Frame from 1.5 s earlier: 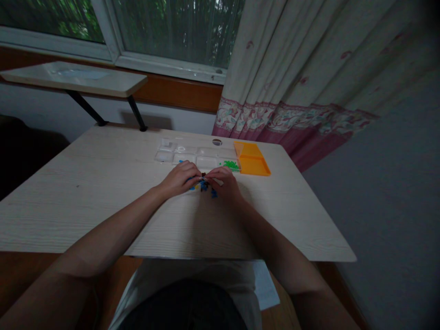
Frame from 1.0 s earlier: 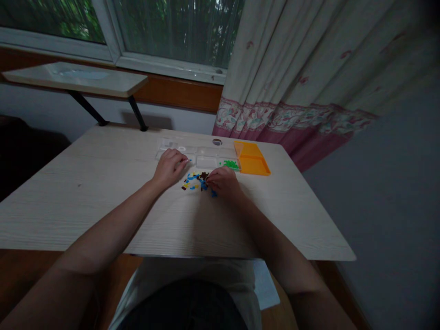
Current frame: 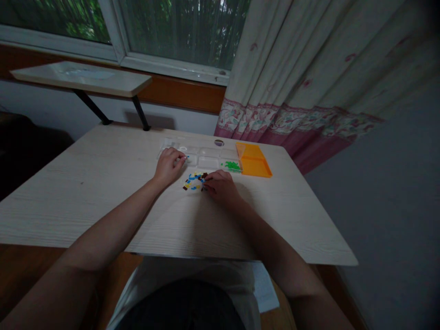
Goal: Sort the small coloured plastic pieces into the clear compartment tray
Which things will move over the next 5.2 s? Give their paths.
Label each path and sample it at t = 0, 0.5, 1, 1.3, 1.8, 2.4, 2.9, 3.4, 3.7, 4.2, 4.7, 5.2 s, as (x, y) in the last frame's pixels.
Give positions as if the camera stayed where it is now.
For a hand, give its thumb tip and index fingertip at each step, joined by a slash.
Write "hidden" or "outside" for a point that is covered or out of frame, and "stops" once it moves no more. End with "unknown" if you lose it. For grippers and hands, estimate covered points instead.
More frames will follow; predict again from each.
small blue plastic piece: hidden hidden (207, 180) (209, 177) (209, 176) (210, 175) (208, 175) (207, 176) (206, 177) (205, 174) (189, 160) (187, 159)
left hand: (185, 158)/(185, 160) (185, 158)/(185, 160) (183, 157)/(182, 158) (179, 157)/(178, 157) (179, 157)/(178, 157) (182, 158)/(182, 156) (204, 177)/(206, 174) (205, 179)/(207, 178) (207, 180)/(206, 180) (205, 177)/(205, 176) (188, 161)/(188, 160) (185, 159)/(185, 159)
right hand: (206, 187)/(203, 186) (207, 187)/(205, 184) (208, 183)/(206, 183) (211, 178)/(209, 179) (210, 176)/(210, 178) (213, 174)/(211, 176) (212, 173)/(210, 176) (210, 175)/(207, 176) (209, 176)/(205, 176) (210, 175)/(205, 175) (211, 179)/(210, 180) (212, 187)/(212, 188)

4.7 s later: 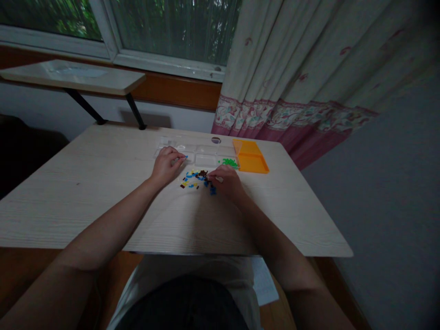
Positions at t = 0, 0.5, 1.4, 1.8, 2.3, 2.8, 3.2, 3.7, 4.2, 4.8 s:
small blue plastic piece: hidden hidden (208, 183) (211, 172) (213, 169) (214, 167) (207, 171) (207, 172) (204, 174) (192, 163)
left hand: (184, 159)/(185, 158) (182, 157)/(182, 157) (181, 157)/(180, 156) (178, 157)/(176, 156) (177, 155)/(175, 156) (187, 161)/(188, 159) (200, 173)/(204, 169) (202, 176)/(206, 171) (202, 177)/(202, 174) (191, 162)/(191, 164)
right hand: (209, 177)/(208, 177) (210, 184)/(209, 185) (210, 184)/(208, 186) (213, 172)/(212, 173) (215, 169)/(214, 170) (215, 166)/(214, 169) (209, 171)/(208, 174) (207, 173)/(206, 176) (206, 174)/(204, 177) (209, 183)/(208, 182)

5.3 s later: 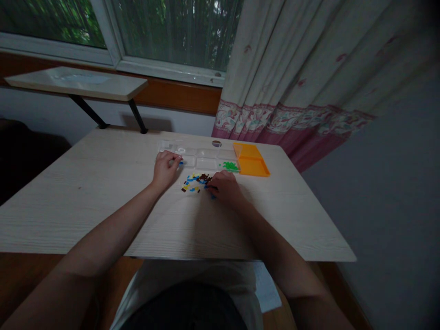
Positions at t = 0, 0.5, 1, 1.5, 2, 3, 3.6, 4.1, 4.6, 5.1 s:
small blue plastic piece: hidden hidden hidden (206, 183) (207, 181) (205, 177) (204, 178) (204, 178) (203, 176) (186, 161)
left hand: (180, 157)/(180, 161) (183, 160)/(184, 164) (184, 160)/(184, 164) (183, 159)/(183, 163) (178, 160)/(176, 159) (202, 180)/(204, 177) (205, 182)/(205, 183) (204, 181)/(205, 180) (202, 178)/(204, 178) (185, 163)/(185, 163)
right hand: (208, 189)/(208, 187) (209, 189)/(208, 187) (209, 188)/(208, 187) (209, 186)/(207, 185) (209, 183)/(209, 183) (207, 178)/(206, 178) (207, 177)/(204, 178) (207, 178)/(203, 177) (208, 178)/(202, 177) (210, 184)/(208, 185)

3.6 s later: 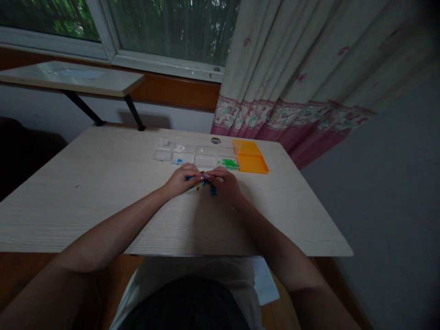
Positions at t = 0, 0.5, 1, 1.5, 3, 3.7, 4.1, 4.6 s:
small blue plastic piece: (203, 175) (203, 175) (202, 173) (185, 158) (184, 159) hidden hidden hidden
left hand: (204, 179)/(204, 180) (203, 178)/(204, 177) (202, 175)/(203, 176) (184, 160)/(184, 160) (184, 160)/(183, 161) (177, 156)/(176, 156) (176, 155)/(177, 154) (195, 170)/(197, 167)
right hand: (206, 174)/(203, 175) (206, 176)/(202, 174) (207, 175)/(201, 174) (209, 181)/(208, 182) (208, 183)/(206, 185) (208, 176)/(208, 178) stops

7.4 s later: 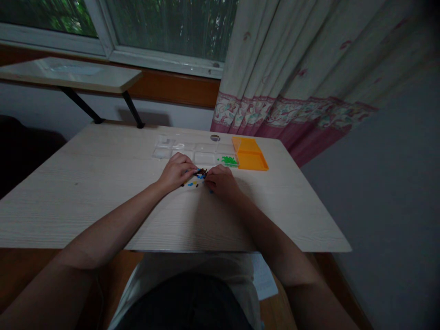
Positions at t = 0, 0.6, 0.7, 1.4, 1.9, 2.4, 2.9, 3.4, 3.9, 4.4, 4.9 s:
small blue plastic piece: (198, 171) (179, 157) hidden hidden hidden hidden hidden hidden hidden hidden hidden
small blue plastic piece: hidden (205, 177) (205, 177) (206, 177) (206, 174) (204, 175) (204, 176) (203, 176) (196, 168) (185, 156) (185, 157)
left hand: (196, 171)/(198, 169) (177, 155)/(175, 153) (175, 155)/(174, 154) (173, 155)/(176, 152) (196, 171)/(199, 166) (200, 179)/(204, 174) (200, 179)/(203, 176) (201, 178)/(203, 176) (194, 169)/(196, 168) (183, 157)/(184, 157) (182, 157)/(183, 157)
right hand: (207, 182)/(205, 183) (207, 178)/(205, 180) (207, 178)/(205, 180) (207, 178)/(206, 179) (207, 175)/(206, 177) (206, 176)/(205, 177) (205, 177)/(204, 178) (205, 176)/(204, 177) (210, 174)/(209, 176) (208, 179)/(205, 177) (205, 180)/(204, 180)

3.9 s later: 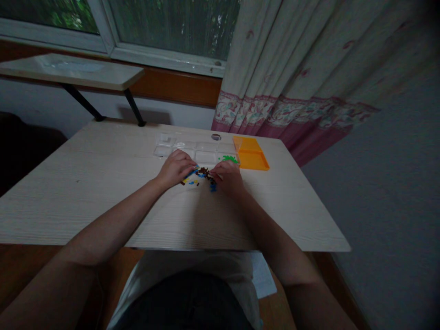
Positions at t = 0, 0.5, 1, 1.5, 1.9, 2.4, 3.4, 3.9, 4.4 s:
small blue plastic piece: (197, 167) (186, 155) (186, 155) (186, 155) (181, 155) hidden hidden hidden hidden
left hand: (195, 167)/(197, 166) (184, 156)/(185, 156) (183, 155)/(184, 156) (184, 155)/(184, 156) (181, 155)/(180, 155) (177, 154)/(176, 154) (191, 163)/(193, 161) (201, 177)/(204, 173) (201, 177)/(203, 175)

